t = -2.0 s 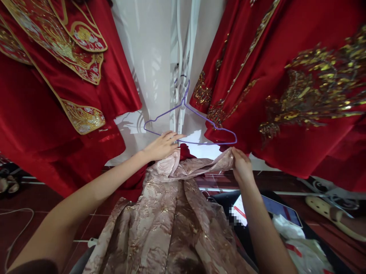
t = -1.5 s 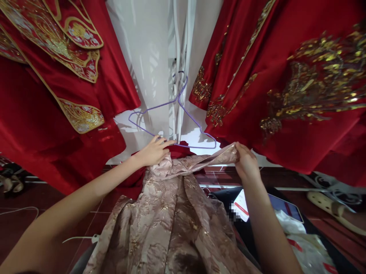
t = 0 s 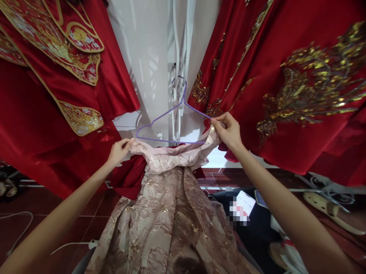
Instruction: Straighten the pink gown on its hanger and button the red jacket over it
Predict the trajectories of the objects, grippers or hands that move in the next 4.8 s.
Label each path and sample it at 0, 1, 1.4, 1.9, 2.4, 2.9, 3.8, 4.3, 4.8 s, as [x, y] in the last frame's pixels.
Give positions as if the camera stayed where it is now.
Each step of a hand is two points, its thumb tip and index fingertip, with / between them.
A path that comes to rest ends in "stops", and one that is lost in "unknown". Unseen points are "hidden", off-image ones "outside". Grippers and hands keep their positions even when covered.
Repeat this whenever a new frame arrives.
pink brocade gown: [170, 207] [171, 208] [170, 210] [168, 207] [168, 210] [172, 212] [167, 217] stops
purple wire hanger: [182, 123] [182, 124] [181, 124] [180, 123] [181, 123] [185, 123] [181, 123] [182, 123] [180, 103]
red jacket with pearl clasps: [129, 177] [129, 177] [129, 177] [129, 177] [124, 159] [156, 148] [180, 137] [183, 140] [177, 147]
left hand: [134, 142]/[134, 144] [133, 135]/[134, 134] [133, 134]/[133, 133] [135, 132]/[137, 128] [129, 133]/[128, 134] [178, 117]/[176, 120] [161, 129]/[156, 130] [162, 132]/[158, 130] [162, 138]/[159, 131]
right hand: [212, 121]/[214, 123] [211, 122]/[215, 124] [211, 122]/[215, 124] [210, 122]/[214, 124] [210, 122]/[214, 125] [214, 115]/[212, 126] [226, 126]/[231, 120] [218, 121]/[220, 131] [180, 142]/[187, 139]

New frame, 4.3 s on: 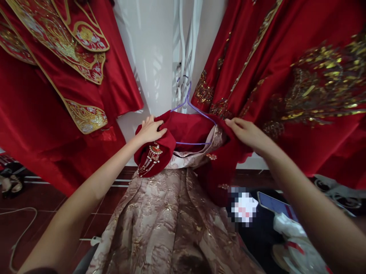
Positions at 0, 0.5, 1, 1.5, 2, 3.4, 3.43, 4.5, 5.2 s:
purple wire hanger: [188, 122] [186, 100] stops
red jacket with pearl clasps: [188, 139] [182, 146] stops
left hand: [167, 130]/[162, 129] [166, 136]/[163, 130] [179, 152]/[179, 143] [179, 153]/[182, 150] [181, 153]/[181, 151] [176, 165]/[175, 166] [172, 162]/[172, 162] [153, 158]/[151, 153] [158, 154]/[156, 151]
right hand: [224, 120]/[226, 130] [184, 140]/[191, 137] [185, 148]/[185, 143] [186, 149]/[184, 143] [184, 151]/[183, 142] [188, 175]/[185, 154] [187, 174]/[185, 155] [181, 169]/[182, 164] [163, 154]/[161, 152]

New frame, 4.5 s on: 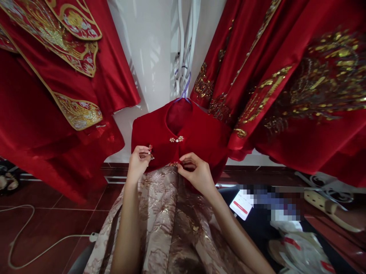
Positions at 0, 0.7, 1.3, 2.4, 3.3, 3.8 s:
left hand: [151, 156]/[149, 151] [155, 152]/[153, 148] [154, 154]/[152, 150] [147, 168]/[135, 160] [120, 162]/[116, 156] [164, 179]/[162, 176]
right hand: [179, 167]/[181, 162] [160, 152]/[158, 149] [162, 154]/[160, 151] [167, 179]/[172, 176] [177, 168]/[182, 166] [180, 174]/[177, 169]

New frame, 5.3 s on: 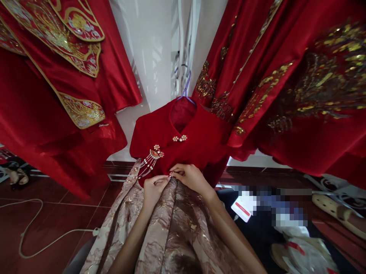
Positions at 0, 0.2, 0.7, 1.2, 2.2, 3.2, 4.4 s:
left hand: [170, 180]/[170, 177] [170, 180]/[170, 178] [170, 179]/[169, 178] [168, 181]/[165, 176] [171, 180]/[168, 178] [161, 155]/[162, 151] [182, 141]/[184, 141]
right hand: [173, 175]/[170, 172] [173, 174]/[170, 173] [173, 176]/[172, 172] [178, 173]/[174, 168] [174, 179]/[172, 176] [179, 181]/[180, 177] [186, 166]/[183, 166]

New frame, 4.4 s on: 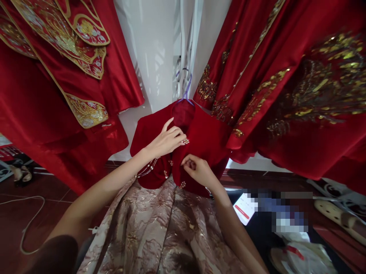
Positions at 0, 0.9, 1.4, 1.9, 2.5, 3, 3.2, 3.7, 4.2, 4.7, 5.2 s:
pink brocade gown: [170, 224] [170, 224] [166, 207] [168, 206] [168, 204] [168, 205] [167, 208] [169, 209] [168, 209] [168, 208] [168, 205]
purple wire hanger: [186, 97] [186, 97] [185, 121] [183, 119] stops
red jacket with pearl clasps: [181, 148] [180, 138] [179, 129] [141, 173] [137, 176] stops
left hand: [181, 142]/[184, 142] [160, 126]/[162, 107] [134, 117]/[136, 113] [134, 169]/[136, 152] [154, 121]/[156, 123] [139, 141]/[138, 144] [155, 144]/[156, 146] [178, 153]/[175, 153] [184, 153]/[182, 154] [156, 132]/[157, 132] [135, 131]/[137, 131]
right hand: [185, 167]/[183, 166] [183, 128]/[202, 123] [210, 122]/[219, 130] [214, 122]/[221, 130] [223, 122]/[222, 123] [231, 131]/[231, 132] [231, 144]/[230, 145] [239, 145]/[237, 146] [221, 127]/[221, 128] [216, 118]/[218, 120] [216, 116]/[219, 120]

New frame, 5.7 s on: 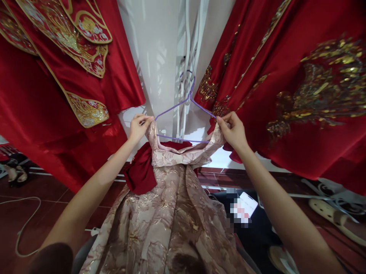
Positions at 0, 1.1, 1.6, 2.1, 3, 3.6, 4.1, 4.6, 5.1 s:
red jacket with pearl clasps: [141, 171] [143, 144] [158, 137] [156, 140] [174, 136] [192, 137] [187, 136] [186, 136] [183, 136]
left hand: [151, 119]/[151, 120] [150, 106]/[148, 108] [178, 112]/[172, 111] [166, 122]/[161, 124] [163, 119]/[161, 120] [166, 122]/[163, 122] [166, 124]/[163, 124] [167, 125]/[164, 125] [165, 128]/[163, 126]
right hand: [218, 118]/[221, 123] [218, 120]/[222, 125] [215, 119]/[221, 131] [187, 130]/[191, 130] [200, 123]/[203, 116] [250, 129]/[252, 127] [217, 136]/[225, 124] [205, 112]/[207, 116] [193, 135]/[196, 136]

